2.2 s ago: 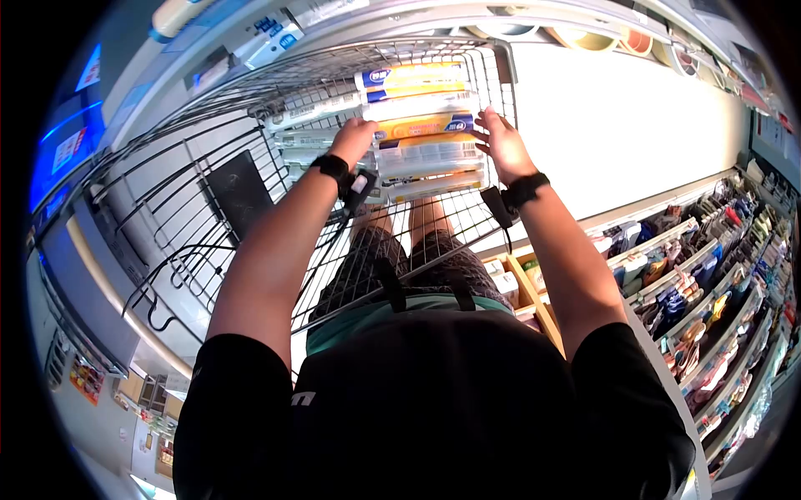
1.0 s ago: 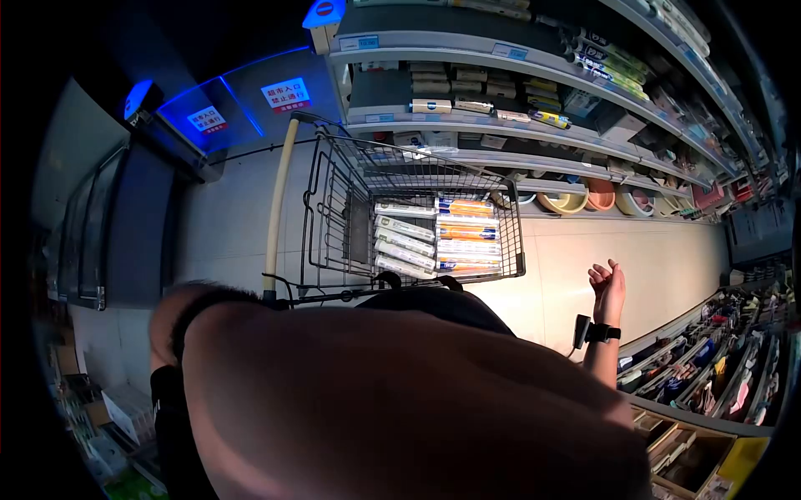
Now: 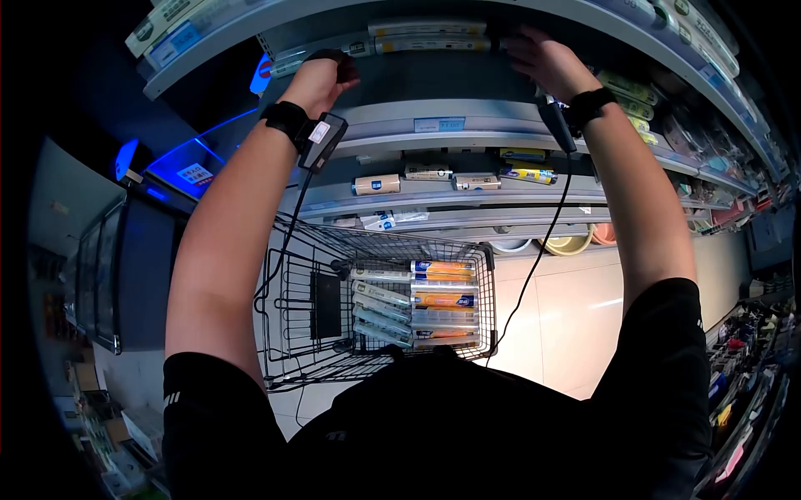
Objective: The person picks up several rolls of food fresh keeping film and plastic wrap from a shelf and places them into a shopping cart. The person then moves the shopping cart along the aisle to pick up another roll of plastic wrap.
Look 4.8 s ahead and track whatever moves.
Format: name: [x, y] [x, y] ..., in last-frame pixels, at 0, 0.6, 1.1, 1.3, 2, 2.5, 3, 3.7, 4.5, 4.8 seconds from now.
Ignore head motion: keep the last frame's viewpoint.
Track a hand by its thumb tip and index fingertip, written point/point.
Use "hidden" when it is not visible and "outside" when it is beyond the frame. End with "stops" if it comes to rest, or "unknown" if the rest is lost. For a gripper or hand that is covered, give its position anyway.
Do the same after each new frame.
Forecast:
bunch of clear wrap rolls with yellow labels: [429, 36] [439, 33] [440, 46] [442, 48] [422, 232] [442, 282] [443, 276] stops
left hand: [342, 50]/[348, 52] [404, 30]/[392, 26] [394, 40]/[394, 39] [385, 50]/[381, 43] [357, 264]/[340, 213] [411, 281]/[410, 273] [418, 269]/[412, 266] [418, 273]/[414, 263] [311, 159]/[330, 147] [294, 51]/[295, 47]
right hand: [525, 25]/[511, 26] [490, 19]/[490, 20] [497, 25]/[493, 28] [503, 28]/[495, 32] [507, 251]/[508, 224] [476, 268]/[474, 271] [472, 270]/[476, 273] [471, 273]/[474, 270] [490, 142]/[476, 120] [417, 18]/[404, 23]

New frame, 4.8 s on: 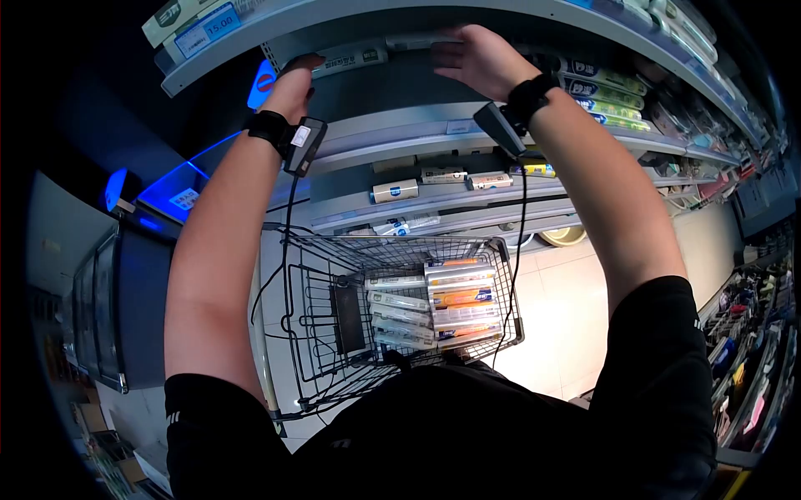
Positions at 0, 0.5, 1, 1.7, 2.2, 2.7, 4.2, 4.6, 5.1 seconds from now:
white food film roll: [340, 59] [334, 63] [356, 167] [392, 303] [394, 290] [393, 272] [394, 280] stops
white food film roll: hidden hidden hidden hidden hidden hidden [331, 53] [331, 63] [327, 82]
left hand: [324, 54]/[320, 52] [291, 65]/[290, 65] [279, 100]/[278, 97] [360, 304]/[354, 297] [371, 284]/[362, 281] [374, 268]/[365, 263] [267, 60]/[273, 63] [289, 64]/[287, 64] [277, 100]/[277, 83]
right hand: [455, 26]/[438, 30] [376, 43]/[374, 45] [415, 60]/[408, 66] [433, 294]/[441, 287] [420, 282]/[430, 283] [415, 264]/[423, 258] [378, 34]/[378, 38] [379, 47]/[380, 41] [392, 38]/[390, 36]

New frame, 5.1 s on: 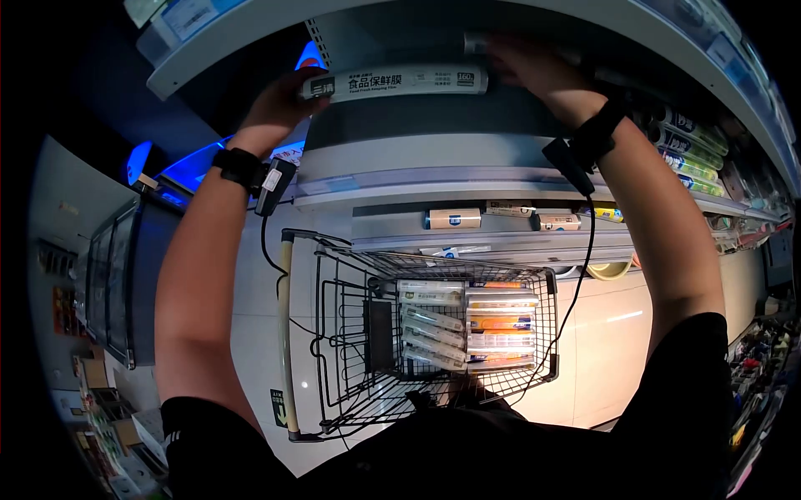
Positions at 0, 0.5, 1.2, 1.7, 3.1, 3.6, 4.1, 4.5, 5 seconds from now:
white food film roll: [394, 82] [415, 307] [436, 381] [441, 371] stops
clear wrap roll with yellow label: [519, 47] hidden hidden hidden [550, 52] [538, 61] [540, 212] [521, 331] [492, 364]
left hand: [326, 99]/[327, 75] [347, 316]/[334, 286] [403, 380]/[402, 378] [425, 359]/[423, 362] [481, 20]/[465, 12] [468, 53]/[471, 46] [461, 161]/[455, 130] [468, 356]/[473, 336] [474, 358]/[472, 353]
right hand: [495, 43]/[485, 38] [518, 319]/[516, 309] [460, 378]/[468, 384] [479, 354]/[477, 357] [601, 37]/[589, 31] [593, 44]/[581, 38] [677, 164]/[665, 141] [581, 339]/[589, 314] [528, 359]/[535, 355]

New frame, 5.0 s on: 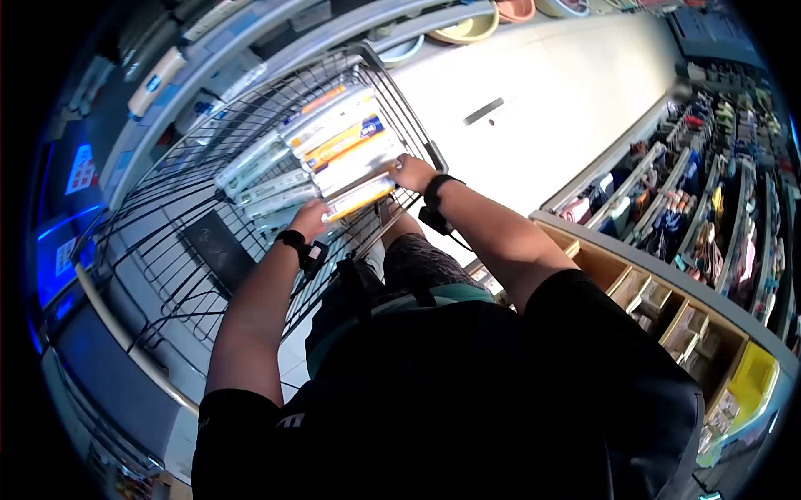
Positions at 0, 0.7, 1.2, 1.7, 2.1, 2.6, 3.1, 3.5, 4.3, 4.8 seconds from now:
clear wrap roll with yellow label: [359, 196] [378, 187] stops
left hand: [327, 205]/[326, 199] [292, 314]/[302, 319] outside/[150, 489] [227, 466]/[230, 460] [347, 318]/[352, 322] [593, 145]/[592, 153] [654, 91]/[652, 96] [673, 103]/[667, 106] [651, 160]/[645, 158] [611, 163]/[606, 159]
right hand: [391, 167]/[402, 156] [516, 261]/[509, 249] [580, 247]/[569, 238] [577, 250]/[567, 246] [600, 254]/[589, 249] [638, 209]/[627, 206] [659, 206]/[651, 199] [658, 211]/[651, 202] [631, 196]/[620, 195] [586, 190]/[576, 190]

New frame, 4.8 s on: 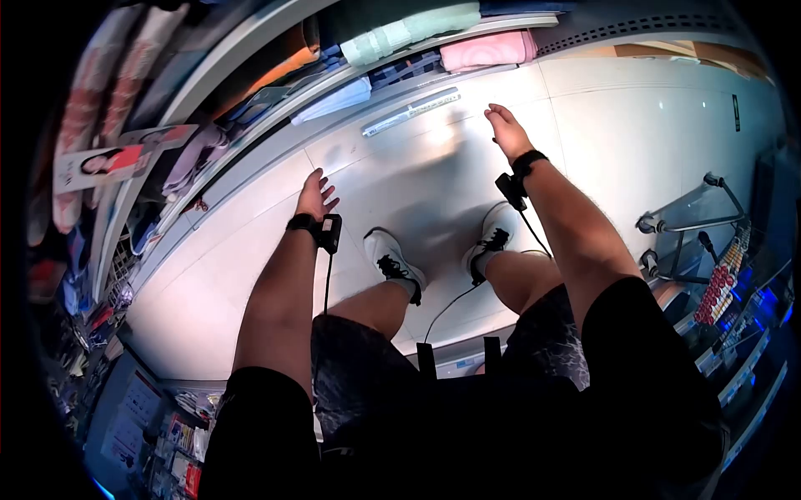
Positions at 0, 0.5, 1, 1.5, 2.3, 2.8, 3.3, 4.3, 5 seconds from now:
wire shopping cart: [713, 269] [713, 269] [713, 269] [713, 269] [713, 269] [713, 269] [713, 269] [713, 269] [730, 260]
green and blue plastic wrap roll: [411, 112] [408, 113] [426, 156] [602, 302] [741, 330] [761, 293] [753, 271] [719, 224] [719, 224]
left hand: [320, 166]/[319, 168] [372, 139]/[357, 135] [380, 161]/[370, 158] [611, 380]/[613, 357] [784, 361]/[786, 346] unknown
right hand: [486, 107]/[489, 105] [450, 96]/[459, 87] [495, 143]/[501, 141] [686, 375]/[688, 355] [733, 417]/[730, 410] [758, 373]/[756, 368] [768, 347]/[763, 343] [766, 286]/[761, 278] [754, 346]/[751, 335]

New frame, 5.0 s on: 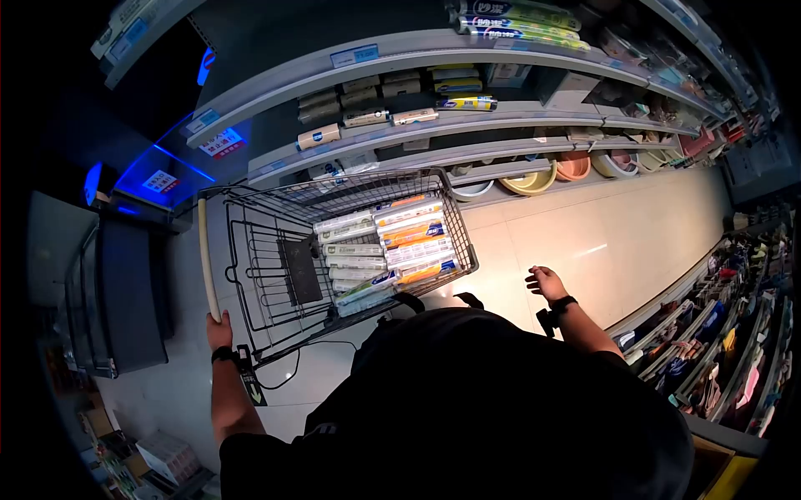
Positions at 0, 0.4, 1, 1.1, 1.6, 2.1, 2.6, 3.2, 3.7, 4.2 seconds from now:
wire shopping cart: [340, 256] [361, 263] [401, 272] [409, 274] [466, 266] [501, 248] [504, 235] stops
left hand: [225, 308]/[217, 314] [240, 319]/[233, 323] [288, 344]/[279, 347] [297, 347]/[287, 350] [356, 329]/[342, 330] [398, 308]/[385, 307] [387, 276]/[369, 281] unknown
right hand: [535, 263]/[529, 268] [599, 268]/[591, 273] [623, 257]/[611, 258] [632, 259]/[620, 259] [665, 250]/[655, 249] [695, 235]/[685, 230] [737, 241]/[729, 233] unknown

